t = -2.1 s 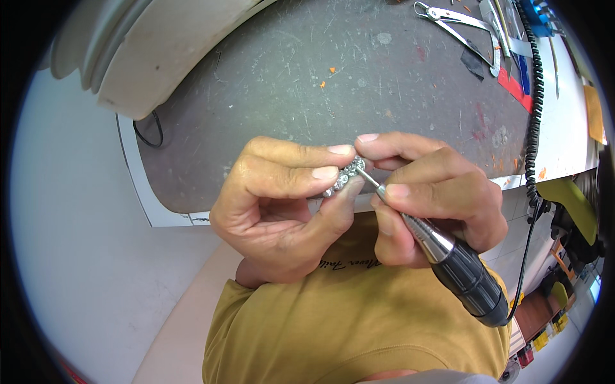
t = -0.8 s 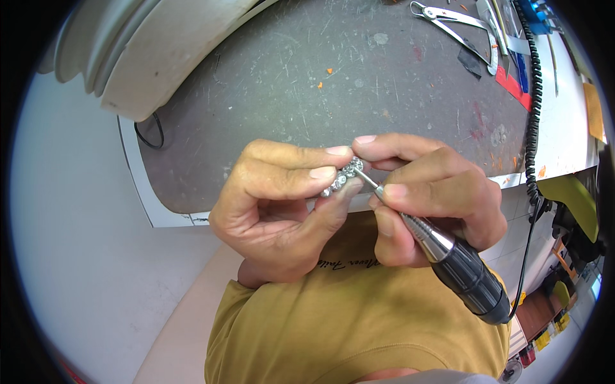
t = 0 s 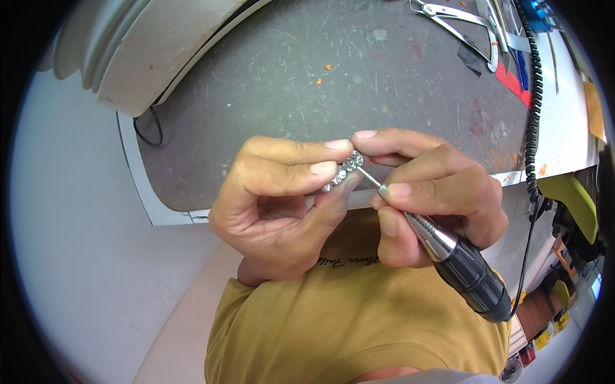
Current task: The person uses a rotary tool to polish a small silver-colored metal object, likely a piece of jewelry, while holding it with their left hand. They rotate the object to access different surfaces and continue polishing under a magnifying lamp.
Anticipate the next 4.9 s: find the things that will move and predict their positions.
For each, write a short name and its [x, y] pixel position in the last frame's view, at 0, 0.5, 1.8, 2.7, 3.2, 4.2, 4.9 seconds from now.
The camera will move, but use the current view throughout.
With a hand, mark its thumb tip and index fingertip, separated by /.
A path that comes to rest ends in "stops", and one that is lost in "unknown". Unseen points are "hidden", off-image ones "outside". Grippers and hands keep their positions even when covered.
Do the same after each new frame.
small silver metal dental bridge: [344, 171] [355, 175] [354, 174] [355, 176] [350, 174] hidden [356, 176]
left hand: [345, 180]/[316, 173] [359, 188]/[334, 178] [358, 184]/[333, 172] [356, 184]/[333, 177] [353, 182]/[331, 174] unknown

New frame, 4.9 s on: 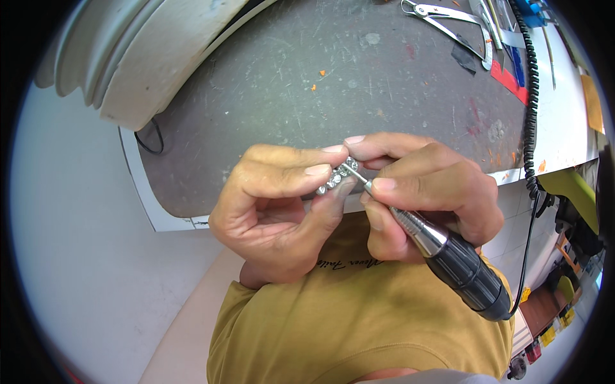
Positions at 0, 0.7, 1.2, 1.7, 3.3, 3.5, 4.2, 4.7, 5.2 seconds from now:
small silver metal dental bridge: [338, 176] [348, 169] [351, 165] [335, 175] [337, 173] [337, 172] [358, 164] [338, 173] [342, 167]
black and silver corded rotary tool: [444, 252] [452, 244] [452, 238] [446, 255] [446, 250] [445, 248] [462, 234] [450, 254] [444, 239]
left hand: [345, 184]/[316, 172] [352, 177]/[327, 168] [352, 174]/[329, 166] [343, 183]/[311, 175] [336, 181]/[313, 177] [347, 180]/[315, 173] [360, 175]/[328, 167] [341, 184]/[312, 177] [339, 174]/[316, 167]
right hand: [362, 201]/[388, 180] [370, 197]/[396, 173] [373, 195]/[397, 168] [364, 209]/[385, 181] [368, 206]/[387, 179] [370, 204]/[388, 177] [383, 199]/[402, 171] [367, 209]/[390, 180] [371, 198]/[386, 174]

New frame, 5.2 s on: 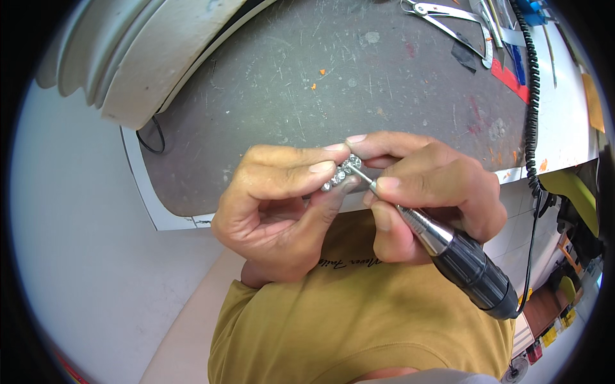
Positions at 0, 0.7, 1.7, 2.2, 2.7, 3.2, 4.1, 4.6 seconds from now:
small silver metal dental bridge: [342, 172] [334, 185] [334, 180] [329, 179] [325, 182] [332, 183] [330, 184] [338, 185]
black and silver corded rotary tool: [450, 252] [455, 273] [457, 263] [458, 267] [454, 269] [454, 268] [456, 273] [457, 263]
left hand: [339, 179]/[314, 173] [340, 195]/[308, 185] [343, 192]/[308, 181] [338, 191]/[299, 183] [337, 192]/[298, 187] [340, 192]/[304, 190] [339, 193]/[301, 190] [346, 193]/[311, 189]
right hand: [373, 206]/[389, 181] [373, 215]/[396, 197] [378, 210]/[397, 188] [377, 207]/[392, 192] [375, 209]/[392, 190] [372, 207]/[390, 191] [376, 214]/[392, 192] [377, 207]/[396, 189]

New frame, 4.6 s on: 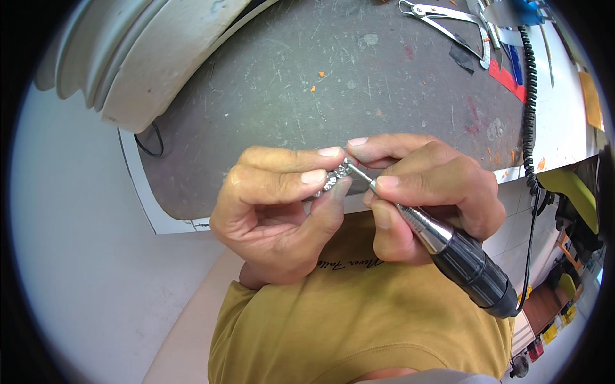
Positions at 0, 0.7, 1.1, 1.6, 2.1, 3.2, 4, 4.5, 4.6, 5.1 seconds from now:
small silver metal dental bridge: [333, 177] [342, 173] hidden hidden hidden [287, 73] hidden hidden hidden [313, 68]
black and silver corded rotary tool: [450, 250] [489, 246] [477, 200] [476, 197] [479, 201] [470, 239] [468, 100] [475, 94] stops
left hand: [341, 186]/[308, 180] [335, 171]/[326, 177] [266, 140]/[286, 124] [251, 126]/[272, 107] [245, 107]/[248, 95] [277, 63]/[297, 45] [257, 74]/[260, 48] [273, 74]/[261, 40] [277, 71]/[262, 38] [286, 88]/[273, 60]
right hand: [371, 197]/[388, 180] [444, 207]/[454, 183] [437, 160]/[438, 138] [441, 160]/[443, 132] [438, 155]/[442, 130] [398, 152]/[413, 134] [354, 64]/[346, 29] [352, 70]/[353, 40] [349, 71]/[351, 41] [350, 77]/[344, 49]

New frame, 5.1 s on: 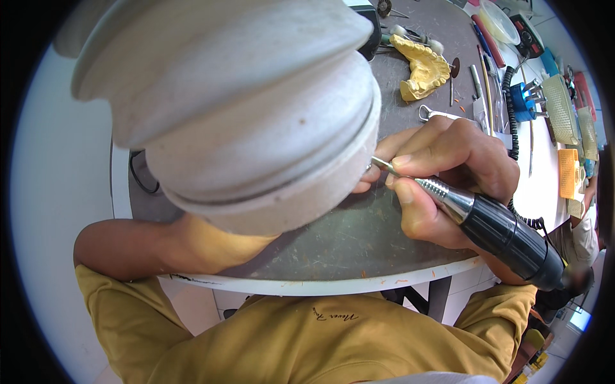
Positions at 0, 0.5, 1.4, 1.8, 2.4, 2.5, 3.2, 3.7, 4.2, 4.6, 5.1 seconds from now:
small silver metal dental bridge: [368, 167] [365, 168] [348, 161] [347, 161] [347, 162] [347, 162] [360, 154] [359, 153] [356, 158] [333, 142] [329, 149]
black and silver corded rotary tool: [483, 220] [483, 221] [478, 224] [477, 225] [478, 224] [476, 222] [485, 212] [487, 213] [481, 214] [473, 245] [430, 243]
left hand: [337, 176]/[336, 147] [337, 177]/[338, 151] [340, 179]/[338, 147] [340, 181]/[338, 149] [343, 182]/[340, 149] [342, 182]/[339, 150] [342, 157]/[354, 124] [340, 160]/[351, 132] [336, 166]/[341, 139] [335, 155]/[328, 127] [326, 144]/[331, 123]
right hand: [396, 184]/[407, 166] [395, 189]/[407, 172] [398, 191]/[402, 175] [396, 193]/[401, 174] [399, 191]/[403, 172] [398, 192]/[400, 173] [404, 193]/[405, 168] [404, 191]/[406, 168] [399, 197]/[401, 174] [397, 193]/[400, 177] [378, 215]/[397, 202]

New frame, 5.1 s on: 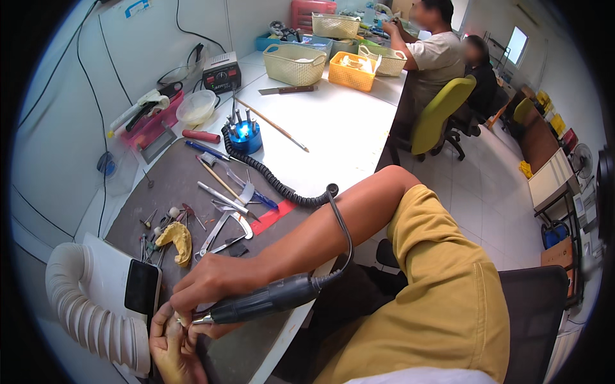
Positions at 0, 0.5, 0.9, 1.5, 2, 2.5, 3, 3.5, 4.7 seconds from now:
small silver metal dental bridge: [181, 320] [190, 325] [197, 321] [197, 323] [197, 323] [196, 320] [198, 319] hidden [197, 318]
black and silver corded rotary tool: [253, 304] [234, 309] [229, 305] [227, 301] [224, 298] [230, 310] [229, 311] [232, 306] [230, 305]
left hand: [173, 322]/[174, 309] [183, 329]/[185, 315] [182, 325]/[188, 313] [183, 325]/[189, 316] [183, 324]/[189, 317] [186, 326]/[186, 312] [192, 330]/[186, 320] unknown
right hand: [205, 328]/[197, 319] [208, 311]/[190, 310] stops

